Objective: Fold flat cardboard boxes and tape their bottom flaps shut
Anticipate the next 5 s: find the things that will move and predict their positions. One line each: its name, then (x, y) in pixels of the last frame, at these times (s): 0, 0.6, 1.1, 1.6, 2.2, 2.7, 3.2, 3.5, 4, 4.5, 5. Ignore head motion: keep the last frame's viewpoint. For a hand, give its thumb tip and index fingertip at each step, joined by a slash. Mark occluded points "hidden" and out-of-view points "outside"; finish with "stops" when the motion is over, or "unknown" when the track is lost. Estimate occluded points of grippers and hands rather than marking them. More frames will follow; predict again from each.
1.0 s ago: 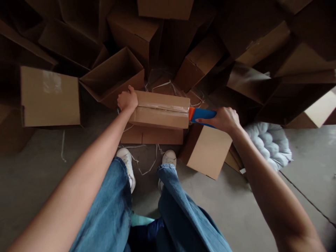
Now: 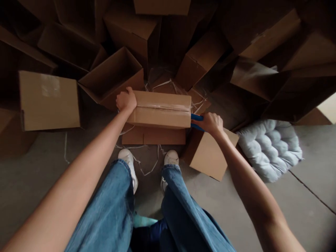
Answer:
orange and blue tape dispenser: (198, 122) (221, 151) (220, 154) stops
left hand: (128, 83)/(128, 93) (127, 83)/(128, 94) (126, 85)/(128, 95) (128, 84)/(128, 94) (127, 86)/(130, 95) (129, 84)/(131, 93) (128, 84)/(131, 94) (128, 84)/(131, 94) (129, 84)/(131, 93) (128, 83)/(130, 93) (140, 84)/(137, 84)
right hand: (186, 119)/(196, 121) (218, 155)/(219, 156) (211, 99)/(220, 86) (159, 83)/(159, 81) (143, 72)/(138, 61) (135, 76)/(133, 68) unknown

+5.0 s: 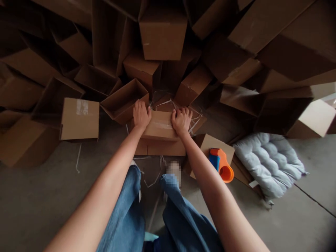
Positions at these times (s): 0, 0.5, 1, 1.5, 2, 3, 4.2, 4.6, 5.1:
left hand: (148, 105)/(146, 104) (154, 110)/(151, 111) (153, 109)/(150, 112) (153, 108)/(151, 111) (153, 108)/(151, 111) (154, 107)/(151, 111) stops

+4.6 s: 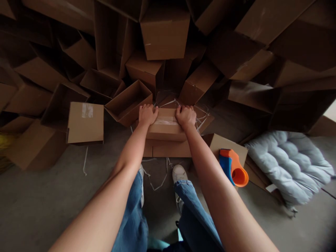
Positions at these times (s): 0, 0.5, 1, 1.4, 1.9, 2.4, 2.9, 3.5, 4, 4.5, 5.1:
left hand: (157, 106)/(155, 111) (157, 105)/(155, 109) (157, 104)/(155, 109) (157, 103)/(155, 108) (157, 107)/(155, 111) (152, 107)/(150, 107) (149, 107)/(144, 103) (159, 110)/(156, 109) (159, 109)/(155, 107) (159, 111)/(160, 106) (156, 110)/(157, 107)
right hand: (180, 106)/(180, 110) (179, 105)/(181, 109) (179, 105)/(180, 108) (179, 103)/(181, 108) (180, 107)/(180, 110) (180, 108)/(180, 110) (163, 117)/(172, 102) (162, 119)/(169, 104) (162, 119)/(169, 104) (164, 116)/(169, 105) (167, 113)/(171, 105)

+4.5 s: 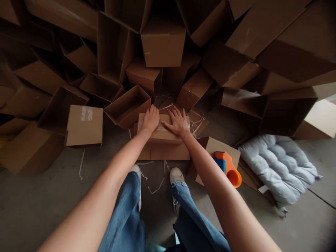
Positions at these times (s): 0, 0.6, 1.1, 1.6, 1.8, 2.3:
taped narrow cardboard box: (163, 129) (164, 128) (161, 127) (164, 131) (164, 140) (160, 159)
left hand: (157, 115)/(158, 110) (155, 114)/(155, 111) (146, 121)/(136, 113) (148, 124)/(146, 125) (145, 134)/(144, 131) (142, 148)/(142, 143)
right hand: (162, 119)/(167, 110) (165, 117)/(169, 109) (174, 113)/(173, 104) (187, 128)/(182, 125) (188, 140)/(184, 132) (184, 156)/(175, 154)

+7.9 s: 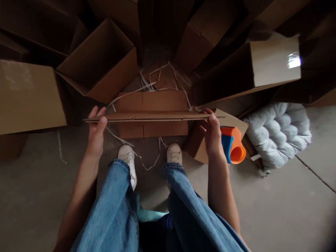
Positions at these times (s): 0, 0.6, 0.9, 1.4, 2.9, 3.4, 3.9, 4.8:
untaped folding cardboard box: (155, 117) (147, 128) (148, 126) (149, 127) (162, 128) (168, 126) (157, 132) (157, 134)
left hand: (105, 120)/(99, 107) (102, 131)/(94, 118) (100, 132)/(89, 114) (105, 134)/(82, 112) (125, 143)/(103, 116) unknown
right hand: (211, 116)/(205, 108) (198, 129)/(197, 121) (199, 125)/(197, 120) (202, 125)/(200, 121) (210, 127)/(209, 119) (240, 120)/(218, 107) (205, 126)/(192, 116) (187, 127)/(191, 111)

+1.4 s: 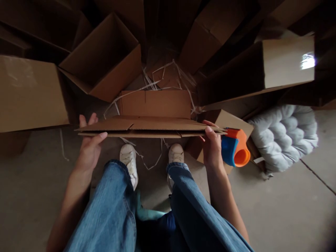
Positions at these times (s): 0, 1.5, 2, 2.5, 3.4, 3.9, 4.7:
untaped folding cardboard box: (152, 127) (165, 129) (171, 127) (160, 133) stops
left hand: (107, 134)/(84, 111) (127, 143)/(106, 116) unknown
right hand: (208, 126)/(204, 122) (216, 129)/(215, 120) (249, 123)/(225, 108) (210, 128)/(196, 117) (192, 128)/(195, 112) (181, 130)/(191, 116) (180, 127)/(188, 117)

